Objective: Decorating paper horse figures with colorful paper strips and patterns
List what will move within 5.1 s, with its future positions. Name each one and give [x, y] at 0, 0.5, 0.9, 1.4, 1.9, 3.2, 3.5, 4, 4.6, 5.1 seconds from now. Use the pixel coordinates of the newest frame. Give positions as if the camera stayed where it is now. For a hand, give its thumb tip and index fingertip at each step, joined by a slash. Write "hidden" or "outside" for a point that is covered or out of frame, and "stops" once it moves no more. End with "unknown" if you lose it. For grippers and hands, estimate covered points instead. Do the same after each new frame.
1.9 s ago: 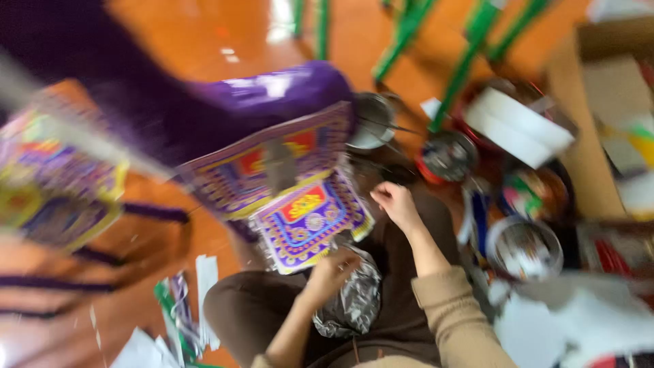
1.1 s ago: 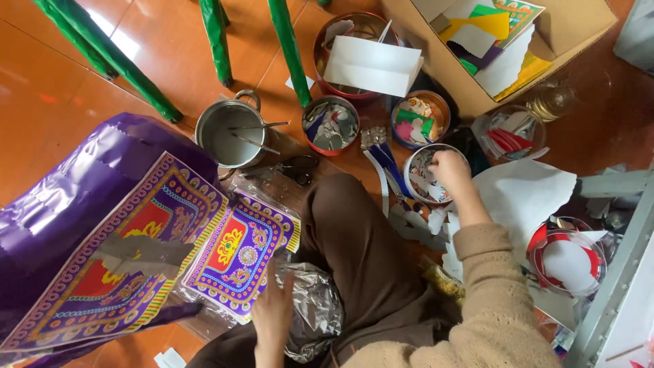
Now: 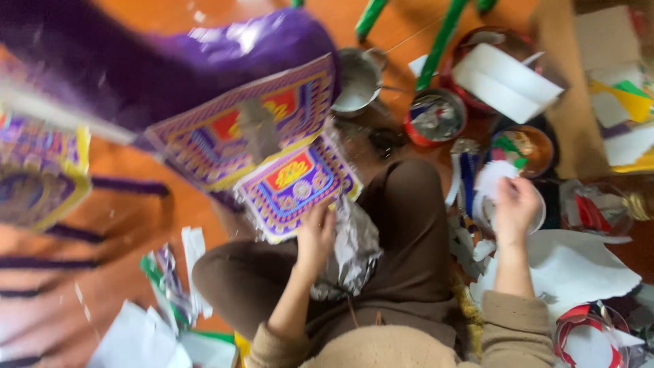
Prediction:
colorful dragon-head paper cutout: [498, 179] [311, 229] [307, 223] [343, 118] [340, 90] [246, 200] [222, 208] [194, 225] [45, 131] outside
crumpled gray sheet: [345, 250] [320, 259] [320, 259] [328, 248] [336, 248] [344, 242] stops
left hand: [331, 214]/[332, 201] [303, 224]/[302, 219] [295, 221]/[296, 221] [333, 228]/[332, 208] [369, 247]/[369, 244] [230, 215]/[228, 213] [207, 223]/[207, 226] [196, 229]/[186, 234] [88, 184]/[31, 175] outside
right hand: [501, 183]/[504, 182] [347, 208]/[346, 203] [489, 177]/[500, 169] [357, 123]/[356, 118] [309, 93]/[315, 110] [256, 194]/[243, 171] [238, 195]/[234, 182] [205, 232]/[192, 228] [28, 112]/[37, 113] outside

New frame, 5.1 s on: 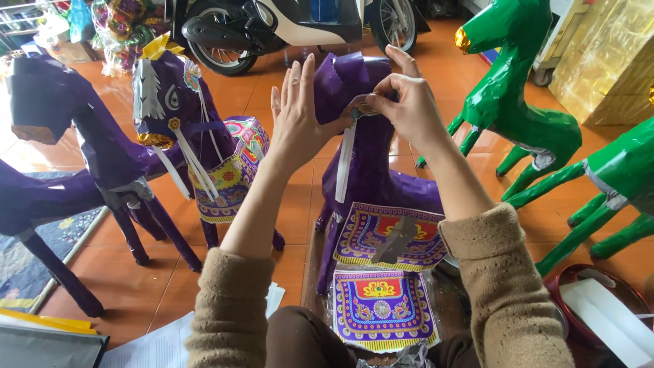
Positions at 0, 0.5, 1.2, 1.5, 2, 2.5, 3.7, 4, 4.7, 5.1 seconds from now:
yellow fringed paper mane strip: hidden hidden hidden hidden hidden outside outside outside [289, 367] [301, 349]
left hand: [351, 124]/[309, 60] [352, 120]/[320, 56] [343, 123]/[318, 59] [292, 167]/[254, 123] [207, 312]/[203, 316] outside [284, 366]/[275, 341] [289, 357]/[275, 341] [283, 358]/[282, 347] outside
right hand: [367, 102]/[376, 105] [369, 96]/[382, 99] [381, 104]/[394, 71] [448, 191]/[447, 188] [435, 324]/[435, 322] [424, 314]/[423, 308] [279, 347]/[282, 344] [280, 352]/[282, 357] [284, 348]/[290, 357] [322, 330]/[327, 322]

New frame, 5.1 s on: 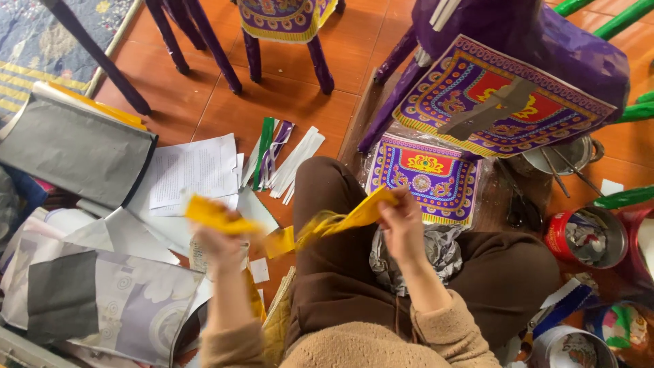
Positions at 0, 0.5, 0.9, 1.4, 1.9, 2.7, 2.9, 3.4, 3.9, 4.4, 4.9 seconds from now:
yellow fringed paper mane strip: [356, 215] [450, 184] [493, 189] [434, 183] [429, 180] [414, 184] [414, 186] [413, 183] [411, 176] [416, 179] [414, 183]
bundle of yellow paper strips: [217, 216] [262, 289] stops
thin glue brush: [555, 174] [555, 174] [555, 174] [584, 162] [536, 179] [442, 190] [444, 180] [441, 197] [439, 219] [432, 188] [436, 185]
left hand: [192, 209]/[201, 202] [296, 226]/[285, 208] [444, 205]/[451, 189] [428, 207]/[425, 210] [420, 196]/[418, 198] [410, 208]/[406, 199] [411, 210]/[406, 201] [406, 205]/[405, 199] [405, 200]/[403, 192] [405, 181]/[405, 190] [405, 196]/[399, 192]
right hand: [381, 203]/[387, 197] [463, 186]/[456, 185] [530, 183]/[502, 195] [585, 169]/[583, 165] [549, 192]/[537, 187] [456, 210]/[449, 196] [447, 195]/[446, 180] [454, 215]/[445, 200] [457, 245]/[449, 230] [448, 212]/[442, 196] [451, 210]/[446, 196]

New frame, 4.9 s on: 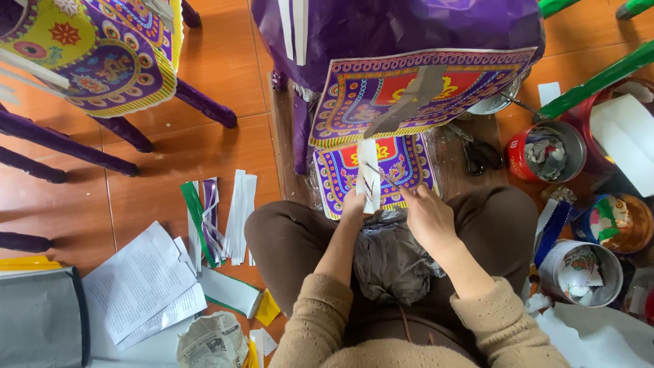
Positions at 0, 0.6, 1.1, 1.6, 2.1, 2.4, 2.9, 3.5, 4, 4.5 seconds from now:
yellow fringed paper mane strip: [368, 174] [365, 178] [364, 172] [365, 171] [361, 170] [370, 171] [365, 179] [356, 186] [404, 186] [497, 76]
thin glue brush: [387, 179] [375, 153] [381, 189] [382, 194] [397, 228] [418, 224] [464, 145] [533, 137] stops
left hand: [364, 191]/[357, 188] [372, 192]/[365, 192] [370, 190]/[368, 189] [370, 191]/[370, 188] [369, 189]/[369, 185] [368, 193]/[356, 184] [366, 197]/[367, 193] [316, 197]/[334, 189] [305, 221]/[296, 185] [225, 195]/[146, 150]
right hand: [412, 203]/[401, 189] [387, 156]/[383, 159] [409, 215]/[400, 200] [411, 220]/[401, 205] [427, 255]/[411, 235] [450, 257]/[434, 239] [479, 154]/[467, 150] [402, 208]/[402, 202] [549, 162]/[552, 160] outside

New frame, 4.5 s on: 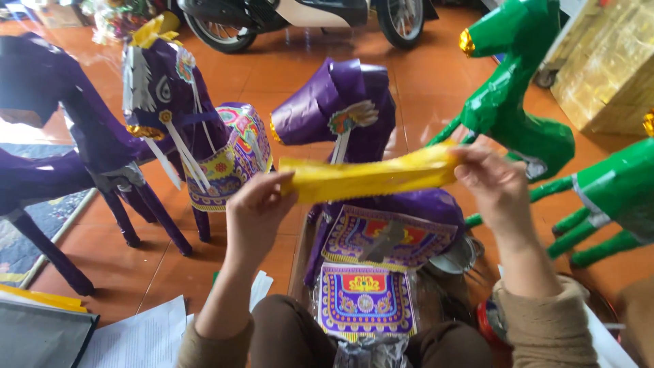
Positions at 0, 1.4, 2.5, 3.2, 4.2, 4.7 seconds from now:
yellow fringed paper mane strip: [370, 176] [408, 63] [397, 74] [407, 67] [383, 81] [386, 80]
left hand: [297, 196]/[291, 174] [325, 71]/[328, 64] [331, 66]/[332, 61] [343, 63]/[354, 59] [334, 67]/[339, 61] [338, 66]/[342, 59]
right hand: [450, 169]/[452, 155] [477, 69]/[471, 49] [451, 96]/[448, 90] [465, 74]/[462, 64] [406, 139]/[405, 133] [406, 144]/[406, 136]

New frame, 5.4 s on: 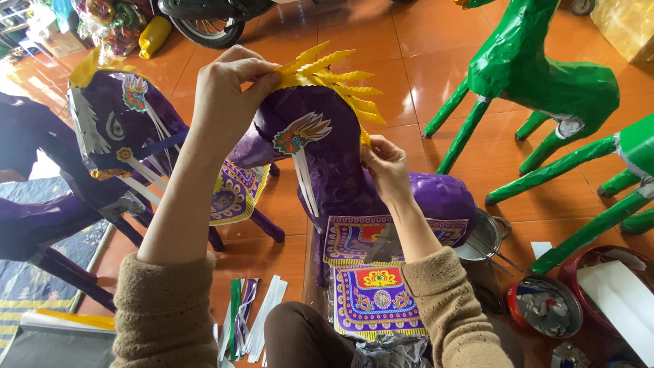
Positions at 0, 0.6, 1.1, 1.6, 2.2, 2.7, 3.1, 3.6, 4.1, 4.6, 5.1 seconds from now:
purple paper horse with patterned saddle: [358, 199] [358, 199] [358, 199] [358, 199] [358, 199] [358, 199] [358, 199] [398, 190] [426, 185] [395, 182] [376, 191]
yellow fringed paper mane strip: [337, 82] [340, 83] [336, 83] [322, 85] [308, 88] [313, 88] [313, 100] [313, 100] [321, 122] [328, 138] [333, 152]
left hand: [278, 80]/[279, 70] [279, 82]/[282, 72] [279, 81]/[281, 72] [275, 84]/[278, 73] [279, 85]/[280, 73] [282, 84]/[286, 71] [214, 146]/[219, 136] [347, 273]/[340, 256] [356, 279]/[353, 266] [279, 270]/[283, 267] [316, 271]/[285, 262]
right hand: [362, 150]/[360, 139] [362, 156]/[360, 140] [364, 145]/[370, 123] [361, 161]/[365, 138] [363, 146]/[364, 125] [367, 153]/[366, 137] [411, 195]/[415, 178] [314, 271]/[307, 263] [346, 181]/[364, 184] [316, 227]/[328, 231] [408, 248]/[398, 218]

